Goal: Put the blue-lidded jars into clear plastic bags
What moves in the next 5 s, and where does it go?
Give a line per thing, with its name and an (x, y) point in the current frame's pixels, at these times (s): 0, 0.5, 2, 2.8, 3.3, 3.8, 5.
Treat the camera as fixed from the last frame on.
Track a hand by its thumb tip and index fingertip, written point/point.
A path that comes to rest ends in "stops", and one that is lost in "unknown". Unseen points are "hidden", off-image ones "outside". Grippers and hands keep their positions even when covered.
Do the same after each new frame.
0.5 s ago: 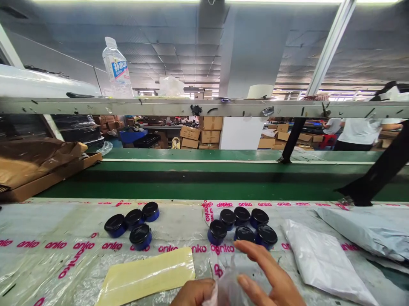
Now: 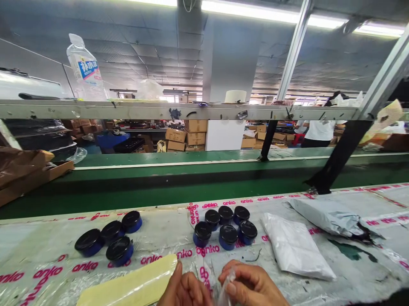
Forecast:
clear plastic bag: (225, 292) (233, 291) (240, 281) (247, 281) (253, 275) (248, 278) (249, 211)
right hand: (226, 284)/(222, 293) (231, 275)/(236, 284) (247, 266)/(245, 271) (255, 273)/(256, 288) (260, 280)/(260, 285) (256, 276)/(260, 287) (263, 224)/(257, 225)

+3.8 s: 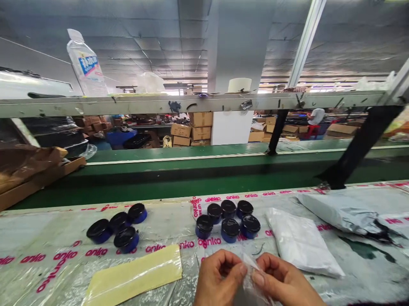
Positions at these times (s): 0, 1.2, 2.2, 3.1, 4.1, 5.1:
clear plastic bag: (246, 270) (251, 205) (253, 218) (255, 223) stops
left hand: (247, 263)/(243, 272) (242, 217)/(245, 219) (243, 219)/(241, 218) (244, 228)/(242, 226) (258, 239)/(243, 228) (256, 237)/(245, 224)
right hand: (254, 269)/(259, 279) (265, 218)/(259, 219) (267, 223)/(260, 223) (272, 229)/(266, 229) (271, 243)/(265, 225) (269, 239)/(265, 219)

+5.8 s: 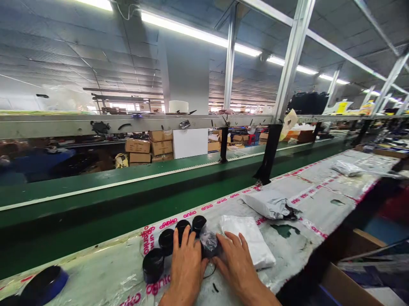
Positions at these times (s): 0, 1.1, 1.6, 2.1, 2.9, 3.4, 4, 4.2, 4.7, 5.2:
clear plastic bag: (210, 242) (212, 245) (211, 247) (211, 241) (208, 243) (212, 246) (219, 252) stops
blue and black round jar: (210, 247) (212, 249) (212, 254) (212, 246) (209, 247) (213, 249) (218, 250) (218, 250) (221, 250) (220, 253)
left hand: (200, 256)/(199, 243) (206, 243)/(202, 245) (218, 262)/(204, 250) (202, 245)/(204, 251) (209, 255)/(202, 250) (204, 250)/(204, 255) (206, 249)/(207, 242) (208, 244)/(210, 234) (214, 234)/(215, 235) (206, 246)/(208, 238)
right hand: (222, 254)/(216, 235) (217, 248)/(216, 230) (224, 239)/(219, 237) (230, 249)/(220, 243) (228, 248)/(218, 245) (224, 241)/(221, 243) (228, 235)/(224, 231) (224, 237)/(221, 235) (227, 236)/(223, 239) (237, 240)/(227, 240)

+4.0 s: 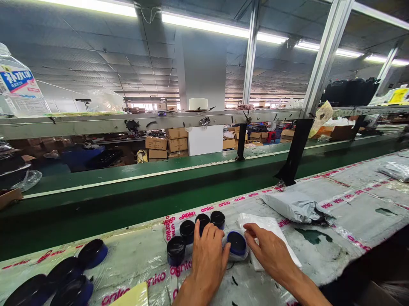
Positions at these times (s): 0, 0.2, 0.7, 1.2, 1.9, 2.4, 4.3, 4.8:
clear plastic bag: (237, 247) (236, 246) (239, 247) (239, 248) (235, 248) (237, 228) (229, 212) (229, 212)
blue and black round jar: (236, 245) (236, 245) (239, 245) (238, 248) (234, 252) (236, 227) (229, 213) (229, 213)
left hand: (224, 242)/(225, 236) (226, 238)/(228, 228) (232, 229)/(232, 230) (225, 240)/(226, 232) (230, 228)/(234, 230) (219, 249)/(223, 246) unknown
right hand: (246, 232)/(243, 228) (242, 233)/(239, 231) (246, 232)/(241, 235) (256, 238)/(245, 236) (239, 244)/(238, 245) (238, 213)/(239, 215) (280, 269)/(270, 263) (271, 270)/(259, 260)

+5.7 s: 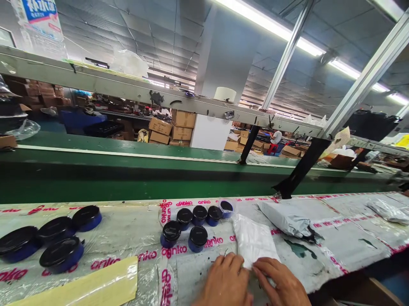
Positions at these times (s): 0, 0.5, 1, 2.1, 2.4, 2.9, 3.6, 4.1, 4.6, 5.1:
clear plastic bag: hidden (271, 271) (243, 258) (210, 244) (210, 250) (210, 249) (212, 245) (211, 227) (204, 218) (198, 227)
left hand: (253, 304)/(246, 276) (253, 298)/(248, 277) (249, 286)/(236, 245) (202, 241)/(202, 236) (196, 243)/(199, 234) (198, 240)/(203, 240) (191, 246)/(201, 238) (203, 219)/(203, 224) (190, 226)/(198, 227) (184, 234)/(189, 232)
right hand: (256, 273)/(253, 268) (274, 245)/(267, 245) (245, 246)/(240, 252) (218, 238)/(217, 233) (221, 244)/(219, 235) (225, 238)/(225, 232) (230, 240)/(231, 232) (220, 231)/(216, 218) (217, 226)/(212, 228) (213, 236)/(208, 236)

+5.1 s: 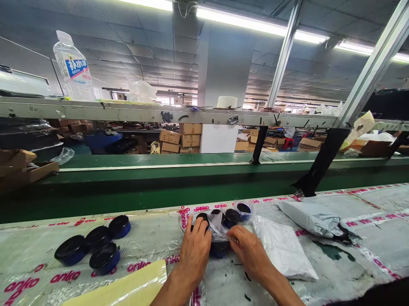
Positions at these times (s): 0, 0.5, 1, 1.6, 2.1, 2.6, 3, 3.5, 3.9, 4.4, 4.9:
blue and black round jar: (219, 246) (219, 247) (220, 247) (224, 244) (238, 246) (240, 249) (248, 239) (248, 227) stops
clear plastic bag: (218, 229) (218, 236) (219, 240) (223, 237) (238, 245) (240, 247) (248, 235) (247, 224) stops
blue and black round jar: (232, 218) (232, 218) (232, 218) (232, 218) (232, 218) (232, 218) (234, 217) (234, 216) (230, 243) (225, 253) (224, 253)
left hand: (206, 237)/(209, 235) (208, 247)/(208, 245) (211, 251)/(210, 250) (214, 249)/(217, 252) (223, 234)/(223, 242) (229, 234)/(230, 243) (231, 218)/(231, 217) (236, 224)/(234, 209) (229, 251)/(230, 229) (230, 273)/(231, 247) outside/(258, 279)
right hand: (234, 238)/(228, 238) (236, 252)/(230, 253) (236, 256)/(230, 261) (235, 255)/(234, 258) (254, 231)/(249, 228) (242, 249)/(241, 244) (250, 231)/(250, 235) (250, 224)/(250, 223) (285, 262)/(279, 251) (299, 279)/(283, 268) (290, 275)/(287, 273)

